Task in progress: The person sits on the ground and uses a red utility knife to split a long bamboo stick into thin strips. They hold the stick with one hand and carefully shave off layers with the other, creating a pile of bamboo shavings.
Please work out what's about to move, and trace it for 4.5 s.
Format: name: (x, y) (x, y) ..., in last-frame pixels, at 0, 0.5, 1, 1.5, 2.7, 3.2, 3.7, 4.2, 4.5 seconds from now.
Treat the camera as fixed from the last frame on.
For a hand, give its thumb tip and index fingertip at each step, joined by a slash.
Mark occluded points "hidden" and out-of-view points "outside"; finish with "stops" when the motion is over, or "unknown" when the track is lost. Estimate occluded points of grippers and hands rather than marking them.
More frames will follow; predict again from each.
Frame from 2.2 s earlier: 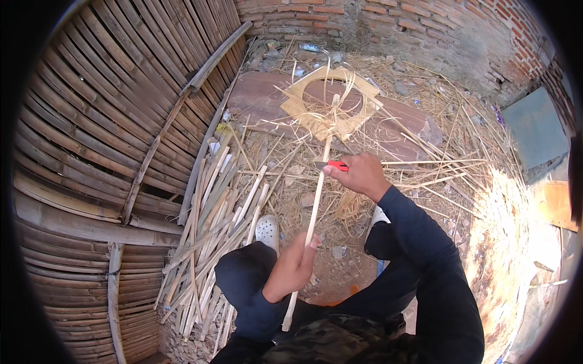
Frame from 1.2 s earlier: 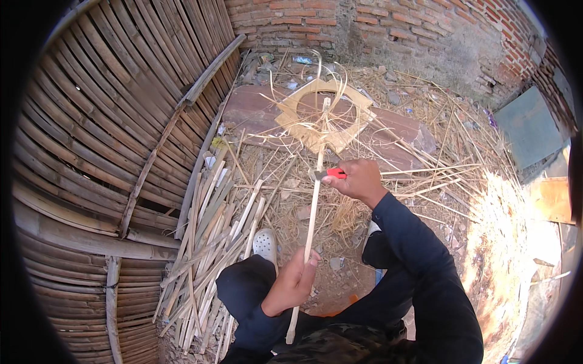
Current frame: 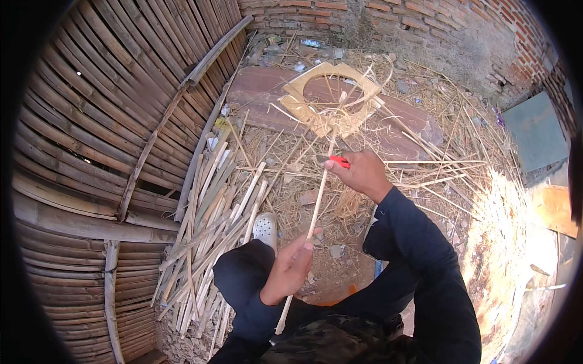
long pale bamboo stick: (316, 208) (299, 206) (308, 208) (312, 208) (311, 201) (324, 206) (325, 207) (312, 197) (308, 194)
red utility knife: (339, 162) (319, 193) (319, 213) (334, 170) (329, 187) (349, 151) (352, 142) (334, 203) (330, 196)
left hand: (310, 244)/(318, 228) (301, 239)/(302, 220) (305, 242)/(306, 224) (309, 245)/(312, 228) (308, 238)/(315, 223) (316, 245)/(323, 230) (319, 250)/(326, 235) (308, 237)/(317, 225) (309, 234)/(317, 222)
right hand: (322, 176)/(341, 173) (308, 210)/(331, 199) (309, 217)/(331, 205) (319, 184)/(338, 178) (317, 197)/(341, 190) (331, 166)/(351, 166) (346, 141)/(362, 148) (324, 211)/(348, 201) (318, 210)/(340, 196)

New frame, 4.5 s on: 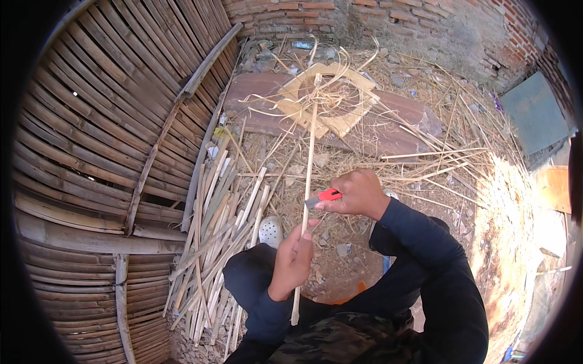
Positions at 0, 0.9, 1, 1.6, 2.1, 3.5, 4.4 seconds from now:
long pale bamboo stick: (307, 195) (307, 200) (307, 201) (325, 204) (309, 198) (328, 208) (315, 203)
red utility knife: (329, 195) (330, 176) (329, 186) (352, 141) (347, 162) (363, 126) (332, 174)
left hand: (310, 234)/(317, 222) (309, 242)/(318, 229) (308, 241)/(317, 229) (323, 247)/(330, 234) (309, 240)/(317, 225) (323, 251)/(328, 234) (316, 240)/(316, 219)
right hand: (317, 209)/(339, 194) (317, 194)/(342, 186) (316, 198)/(341, 189) (340, 144)/(359, 144) (333, 167)/(353, 168) (348, 126)/(365, 136) (319, 189)/(340, 181)

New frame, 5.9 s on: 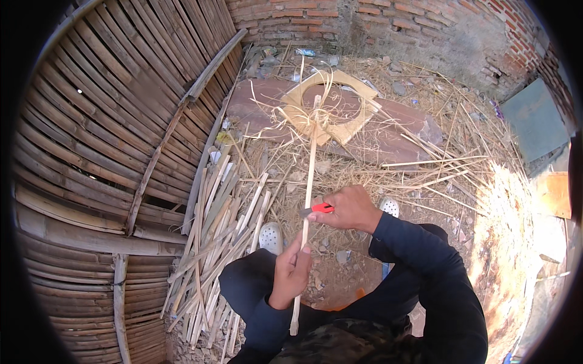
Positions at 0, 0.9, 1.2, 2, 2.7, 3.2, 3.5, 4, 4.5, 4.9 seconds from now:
long pale bamboo stick: (308, 208) (307, 203) (312, 207) (294, 205) (307, 206) (310, 209) (324, 213) (308, 206) stops
red utility knife: (322, 208) (322, 202) (332, 173) (326, 207) (321, 217) (325, 214) (356, 148) (332, 210) (328, 199) (328, 207)
left hand: (310, 249)/(307, 227) (311, 251)/(309, 229) (314, 252)/(312, 230) (293, 238)/(303, 223) (302, 244)/(310, 230) (306, 249)/(313, 235) (315, 256)/(323, 241) (310, 247)/(310, 228) (309, 248)/(311, 231) (309, 253)/(311, 235)
right hand: (310, 219)/(332, 210) (313, 217)/(336, 203) (320, 181)/(342, 176) (315, 220)/(336, 209) (311, 228)/(335, 214) (312, 222)/(332, 209) (345, 147)/(363, 155) (322, 217)/(343, 207) (319, 207)/(343, 198) (316, 215)/(336, 204)

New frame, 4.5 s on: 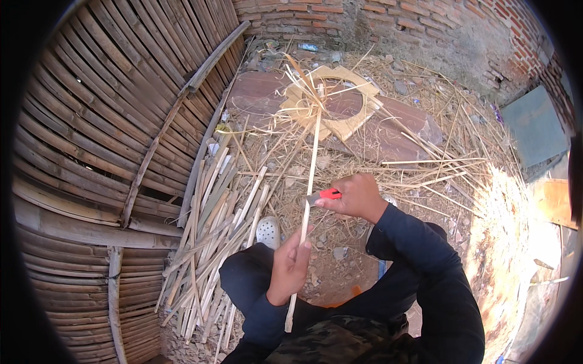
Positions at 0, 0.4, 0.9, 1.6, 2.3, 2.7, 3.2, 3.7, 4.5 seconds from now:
long pale bamboo stick: (308, 202) (309, 203) (328, 208) (314, 197) (310, 195) (311, 195) (340, 207) (310, 196) (318, 202)
red utility knife: (330, 194) (330, 203) (362, 140) (331, 205) (331, 209) (333, 192) (379, 126) (330, 214) (340, 175)
left hand: (310, 244)/(312, 226) (309, 248)/(312, 230) (322, 254)/(325, 235) (315, 243)/(315, 224) (315, 244)/(313, 224) (316, 245)/(315, 225) (333, 258)/(333, 237) (314, 244)/(308, 222) (318, 250)/(314, 230)
right hand: (320, 202)/(344, 193) (318, 210)/(338, 199) (349, 144)/(367, 147) (321, 214)/(343, 206) (320, 216)/(341, 206) (323, 200)/(346, 188) (364, 125)/(381, 133) (320, 227)/(341, 210) (325, 188)/(346, 182)

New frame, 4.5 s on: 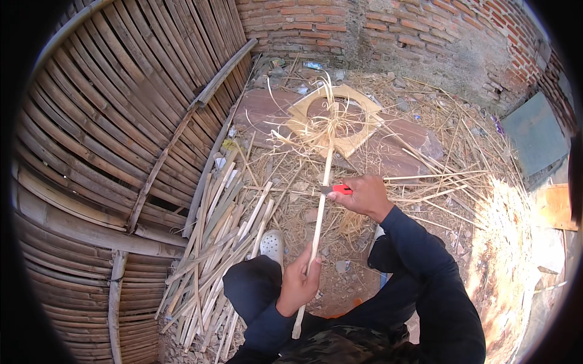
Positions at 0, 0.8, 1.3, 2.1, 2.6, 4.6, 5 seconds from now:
long pale bamboo stick: (321, 214) (338, 219) (316, 207) (332, 216) (322, 210) (316, 209) (334, 218)
red utility knife: (342, 189) (372, 148) (333, 218) (362, 154) (350, 193) (334, 210) (365, 156)
left hand: (320, 260)/(317, 241) (332, 265)/(329, 247) (317, 254)/(311, 232) (328, 263)/(324, 243) (320, 257)/(313, 239) (318, 253)/(311, 234) (328, 262)/(323, 242)
right hand: (327, 201)/(348, 196) (359, 147)/(376, 160) (322, 231)/(344, 221) (352, 156)/(370, 159) (337, 199)/(356, 199) (323, 223)/(345, 210) (354, 160)/(368, 164)

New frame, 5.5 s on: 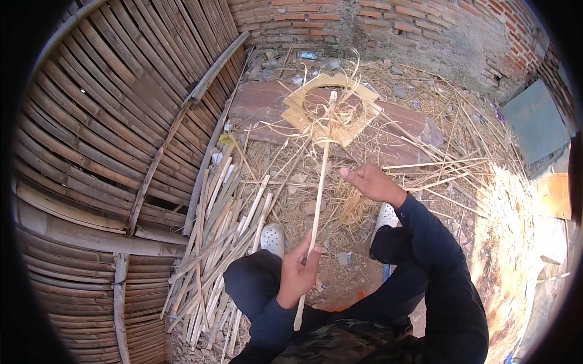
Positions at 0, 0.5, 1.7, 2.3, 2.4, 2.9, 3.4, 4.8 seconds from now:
long pale bamboo stick: (318, 205) (310, 203) (315, 203) (334, 214) (332, 212) (311, 203) (320, 211) (319, 210)
red utility knife: (357, 171) (329, 208) (334, 213) (371, 142) (372, 140) (330, 213) (342, 168) (332, 215)
left hand: (319, 249)/(312, 229) (314, 248)/(307, 228) (315, 248)/(309, 229) (328, 258)/(323, 239) (327, 256)/(324, 236) (316, 248)/(310, 228) (322, 254)/(316, 235) (316, 255)/(319, 235)
right hand: (340, 173)/(360, 190) (320, 222)/(344, 210) (324, 228)/(346, 215) (357, 142)/(374, 147) (359, 139)/(375, 148) (320, 227)/(342, 215) (330, 177)/(351, 172) (322, 223)/(333, 206)

